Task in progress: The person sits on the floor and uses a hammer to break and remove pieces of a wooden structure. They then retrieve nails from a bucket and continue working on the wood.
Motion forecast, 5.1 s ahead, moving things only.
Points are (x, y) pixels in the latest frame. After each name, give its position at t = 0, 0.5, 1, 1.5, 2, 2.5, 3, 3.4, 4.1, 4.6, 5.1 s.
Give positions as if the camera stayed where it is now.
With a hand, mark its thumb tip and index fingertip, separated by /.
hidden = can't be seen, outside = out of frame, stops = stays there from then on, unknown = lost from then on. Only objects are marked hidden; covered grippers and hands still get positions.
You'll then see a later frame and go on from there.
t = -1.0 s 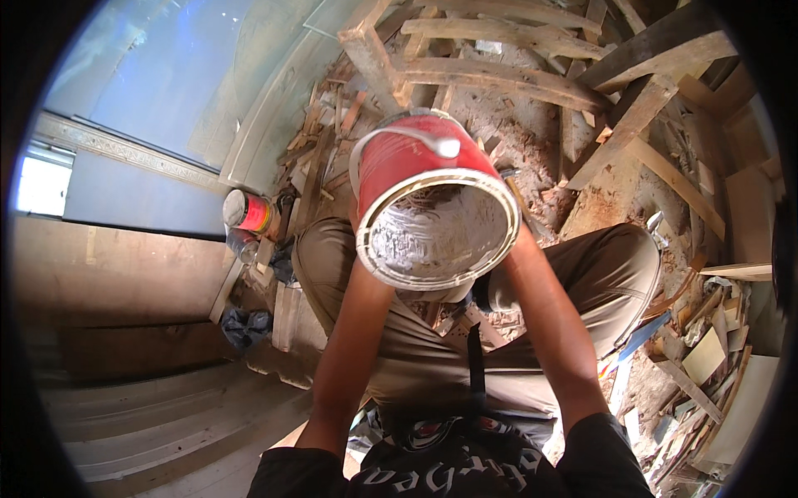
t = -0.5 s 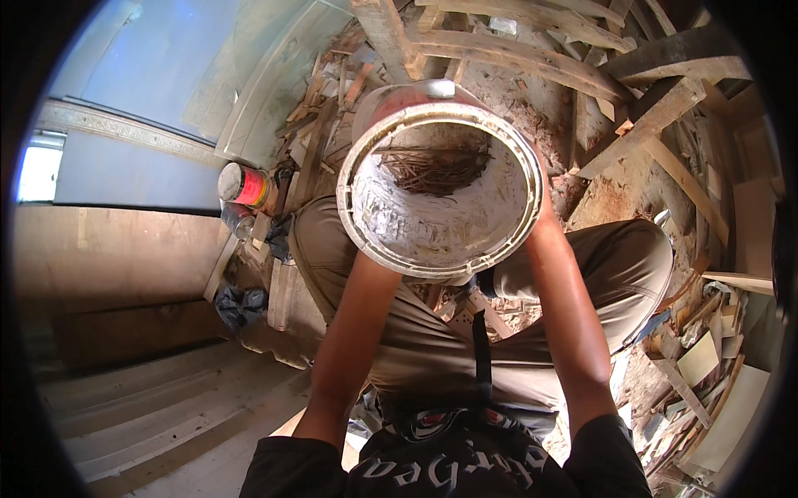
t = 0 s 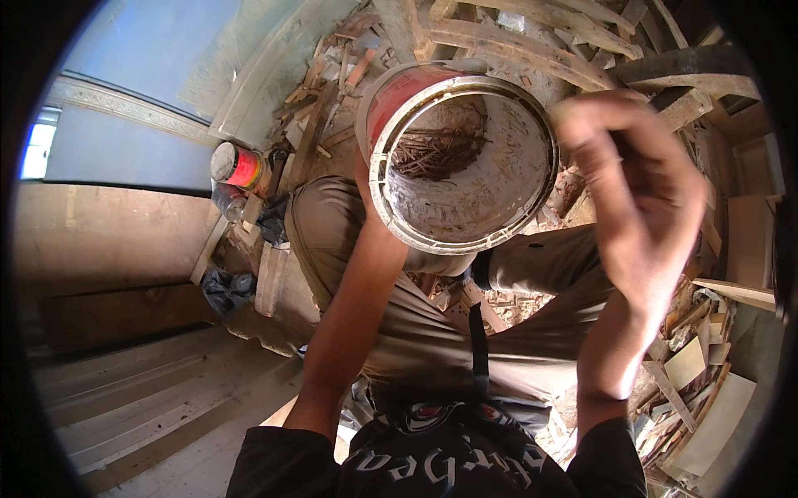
red plastic bucket with white rim: (456, 159) (472, 158) (464, 152) (453, 146) (441, 155) (445, 164) (448, 165) (437, 160) (419, 160) (440, 156) (427, 160)
bunch of rusty nails: (434, 152) (419, 160) (413, 162) (407, 164) (404, 165) (409, 167) (401, 163) (395, 159) (390, 167) (404, 162) (381, 162)
left hand: (374, 115)/(424, 98) (377, 126)/(420, 107) (369, 137)/(401, 118) (372, 133)/(406, 119) (385, 128)/(418, 123) (377, 138)/(411, 123) (348, 143)/(385, 117) (362, 138)/(403, 115) (345, 136)/(383, 112) (354, 135)/(388, 110) (369, 138)/(390, 133)
right hand: (572, 130)/(567, 110) (454, 160)/(447, 153) (430, 158)/(424, 149) (413, 148)/(416, 142) (428, 130)/(433, 129) (453, 165)/(444, 165) (445, 179)/(437, 170) (440, 174)/(432, 168) (435, 153)/(421, 144) (442, 153)/(430, 147) (420, 171)/(413, 167)

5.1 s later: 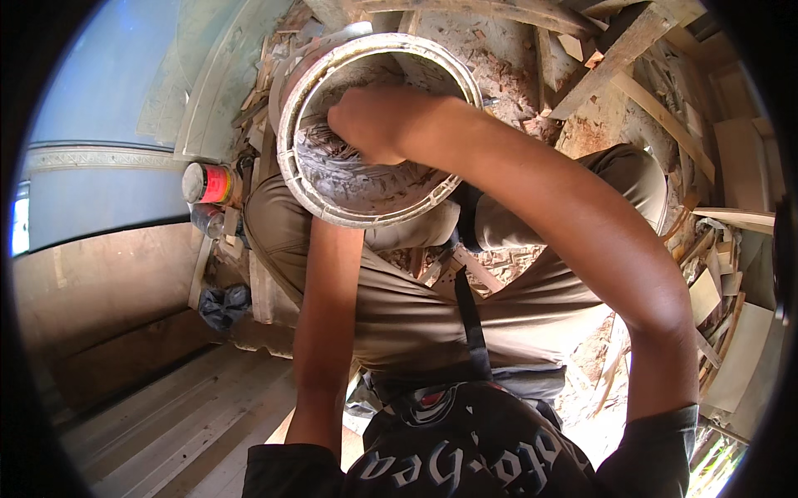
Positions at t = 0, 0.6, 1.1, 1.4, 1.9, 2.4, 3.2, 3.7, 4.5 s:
red plastic bucket with white rim: (377, 127) (360, 116) (363, 119) (367, 129) (363, 124) (372, 124) (367, 127) (350, 127) (356, 125)
left hand: (311, 120)/(332, 109) (331, 110)/(337, 118) (327, 115)/(336, 117) (322, 122)/(333, 120) (319, 123)/(335, 114) (319, 123)/(339, 107) (312, 131)/(337, 103) (312, 131)/(339, 103) (296, 126)/(331, 91)
right hand: (370, 140)/(363, 138) (337, 117)/(350, 129) (365, 108)/(353, 101) (351, 121)/(343, 117) (373, 120)/(339, 118) (385, 111)/(368, 106) (380, 124)/(364, 117) (377, 149)/(366, 143) (360, 109)/(351, 107)

